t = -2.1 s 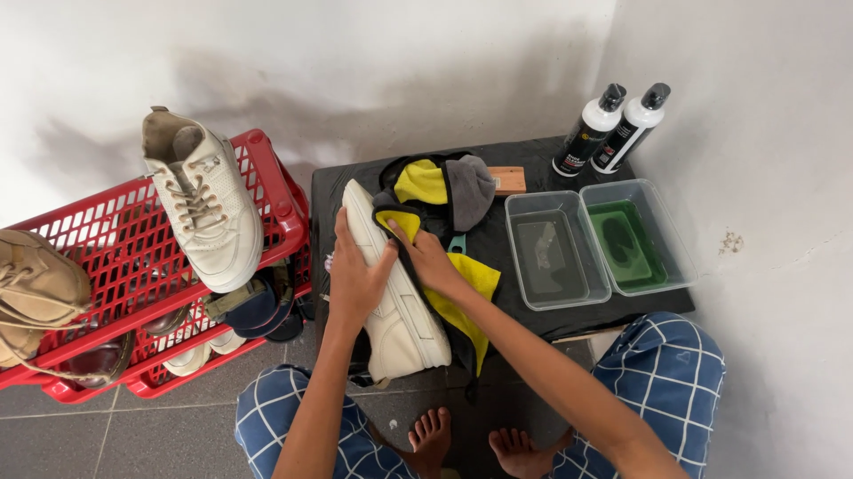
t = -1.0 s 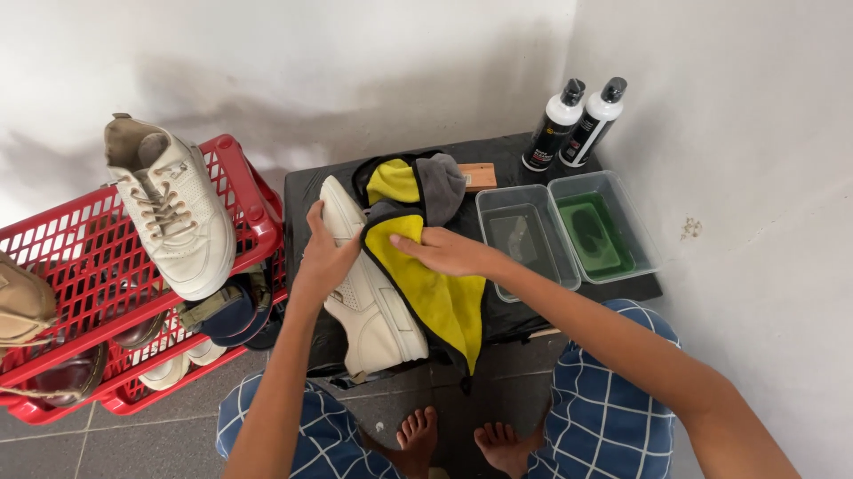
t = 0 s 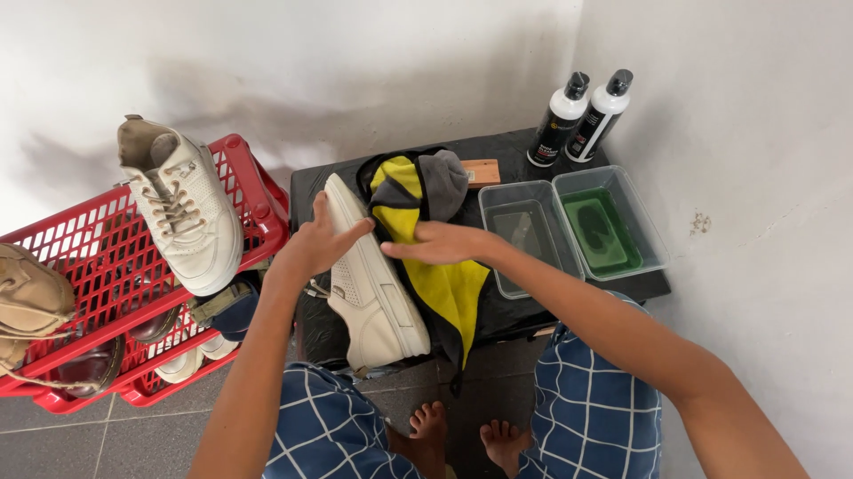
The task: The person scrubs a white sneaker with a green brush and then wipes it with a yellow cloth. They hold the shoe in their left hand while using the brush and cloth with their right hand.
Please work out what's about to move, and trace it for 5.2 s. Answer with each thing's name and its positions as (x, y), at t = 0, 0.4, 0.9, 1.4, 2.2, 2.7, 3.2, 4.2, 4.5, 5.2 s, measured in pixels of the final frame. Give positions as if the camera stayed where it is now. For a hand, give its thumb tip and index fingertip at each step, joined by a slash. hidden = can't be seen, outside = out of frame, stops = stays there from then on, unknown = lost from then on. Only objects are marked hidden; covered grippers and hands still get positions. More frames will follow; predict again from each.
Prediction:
yellow and grey cloth: (437, 273) (433, 273) (436, 270) (429, 288) (426, 269) (420, 270) (415, 275) (416, 282) stops
left hand: (369, 219)/(321, 200) (364, 229)/(324, 224) (368, 215)/(318, 210) (368, 214)/(320, 213) stops
right hand: (386, 249)/(420, 264) (395, 262)/(418, 253) (396, 254)/(428, 252) (386, 264)/(412, 271) (386, 231)/(381, 231) (378, 217)/(410, 245) (377, 242)/(378, 230) (371, 235)/(396, 267) (365, 241)/(395, 267) (370, 244)/(403, 268)

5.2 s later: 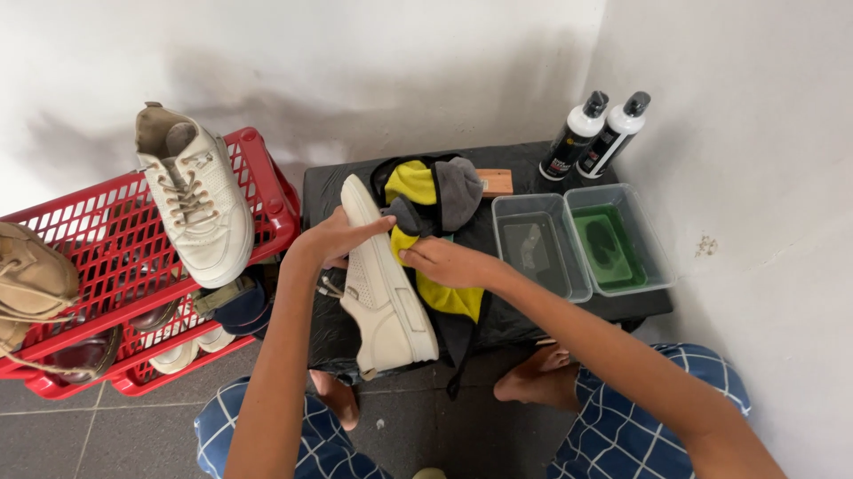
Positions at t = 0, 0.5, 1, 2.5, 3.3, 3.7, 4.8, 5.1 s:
yellow and grey cloth: (444, 289) (443, 287) (451, 271) (429, 273) (432, 254) (435, 262) (437, 232) (424, 249)
left hand: (398, 215)/(347, 212) (399, 216)/(346, 218) (389, 212)/(350, 216) (392, 201)/(365, 203) (395, 205)/(365, 210) stops
right hand: (398, 247)/(429, 272) (401, 248)/(434, 274) (422, 234)/(403, 222) (418, 253)/(408, 224) (417, 222)/(413, 209) (423, 244)/(394, 195) (436, 213)/(440, 202) (423, 249)/(415, 225)

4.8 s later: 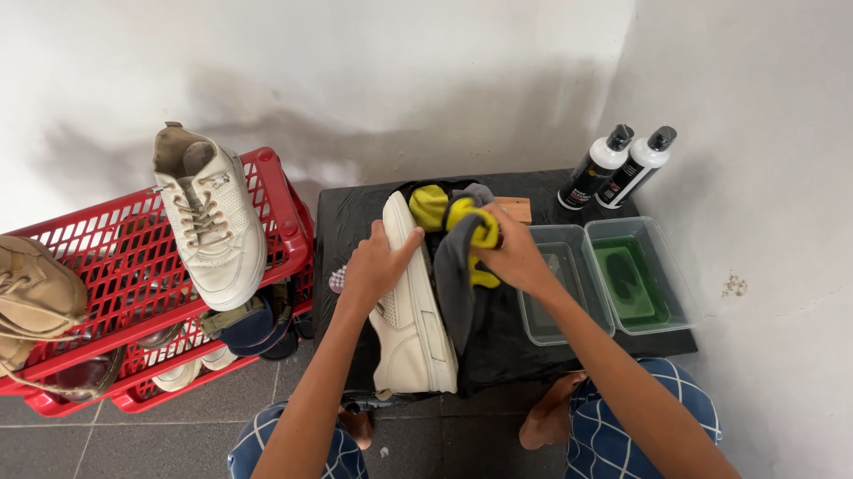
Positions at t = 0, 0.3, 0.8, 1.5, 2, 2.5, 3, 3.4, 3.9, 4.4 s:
yellow and grey cloth: (464, 259) (450, 277) (455, 266) (470, 270) (472, 259) (493, 247) (464, 242) (457, 257) (453, 251) (455, 249)
right hand: (464, 240)/(468, 228) (449, 276)/(441, 251) (450, 259)/(461, 251) (479, 283)/(479, 257) (472, 244)/(472, 261) (478, 240)/(481, 257) (456, 262)/(464, 270) (453, 269)/(471, 285) (453, 275)/(447, 289) (457, 273)/(438, 278)

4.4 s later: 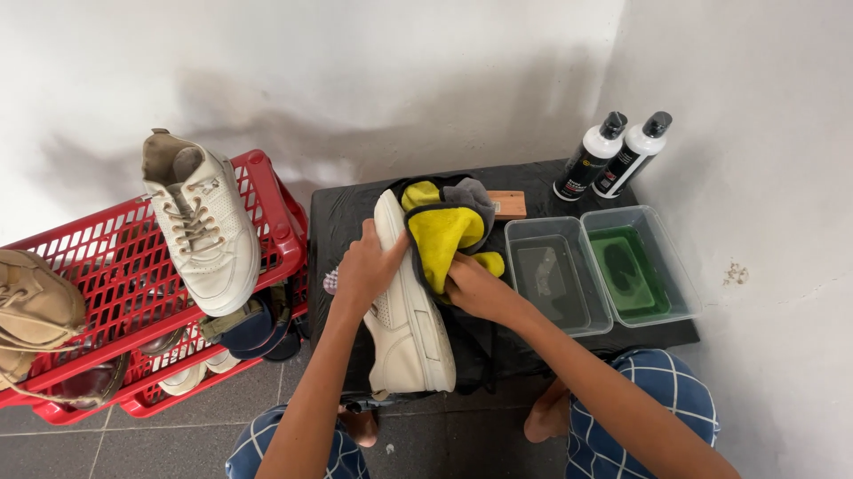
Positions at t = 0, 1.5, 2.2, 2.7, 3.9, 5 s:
yellow and grey cloth: (446, 249) (446, 271) (443, 280) (446, 278) (451, 287) (456, 292)
right hand: (448, 273)/(430, 278) (419, 277)/(440, 310) (414, 259)/(444, 298) (423, 262)/(422, 262) (430, 282)/(469, 311) (443, 266)/(470, 303)

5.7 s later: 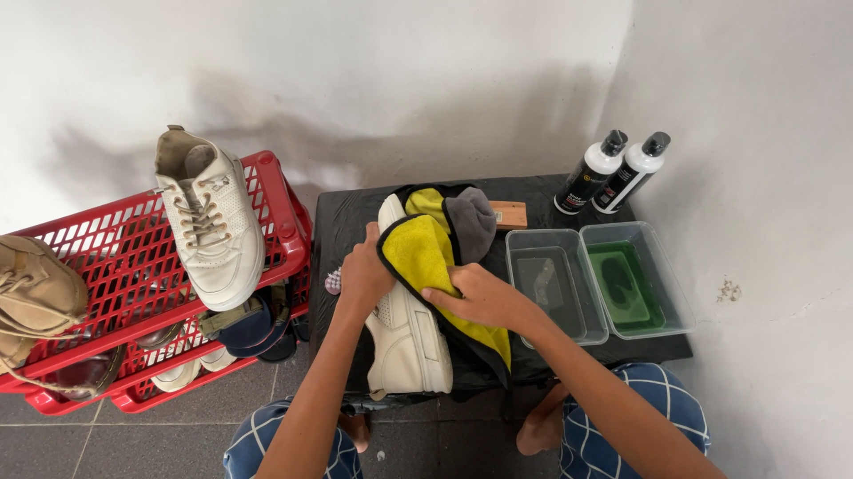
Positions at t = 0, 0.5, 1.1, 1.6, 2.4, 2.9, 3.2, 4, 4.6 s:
yellow and grey cloth: (443, 279) (437, 279) (441, 277) (462, 302) (458, 295) (466, 304) stops
left hand: (397, 255)/(376, 231) (396, 253)/(376, 230) (400, 246)/(379, 231) (415, 232)/(380, 236) stops
right hand: (427, 288)/(456, 309) (423, 279)/(438, 303) (432, 263)/(445, 295) (428, 269)/(423, 281) (440, 248)/(418, 244) (440, 264)/(425, 256) (437, 271)/(428, 277) (439, 282)/(422, 273) (436, 274)/(421, 256)

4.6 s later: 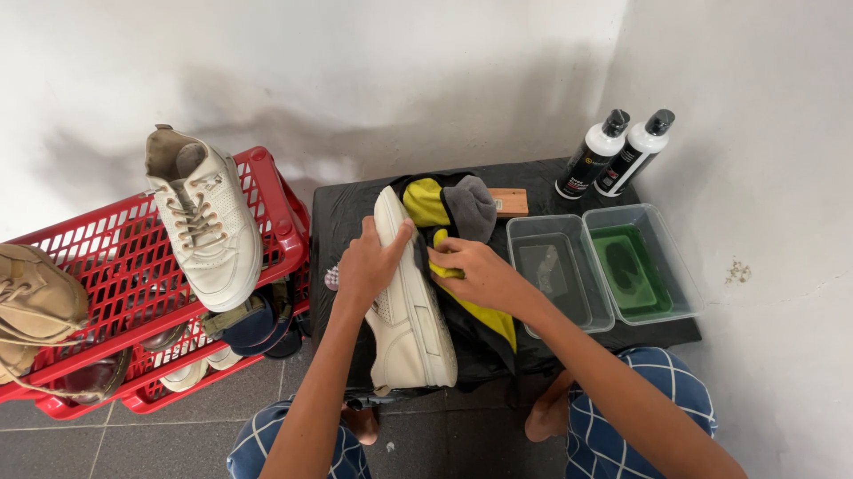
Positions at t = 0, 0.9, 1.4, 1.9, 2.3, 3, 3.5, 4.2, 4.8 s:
right hand: (436, 268)/(420, 250) (440, 271)/(421, 247) (442, 269)/(422, 249) (445, 267)/(423, 252) (447, 279)/(428, 271) (447, 297)/(432, 293) (438, 296)/(426, 278) (438, 298)/(428, 276) (433, 262)/(420, 261)

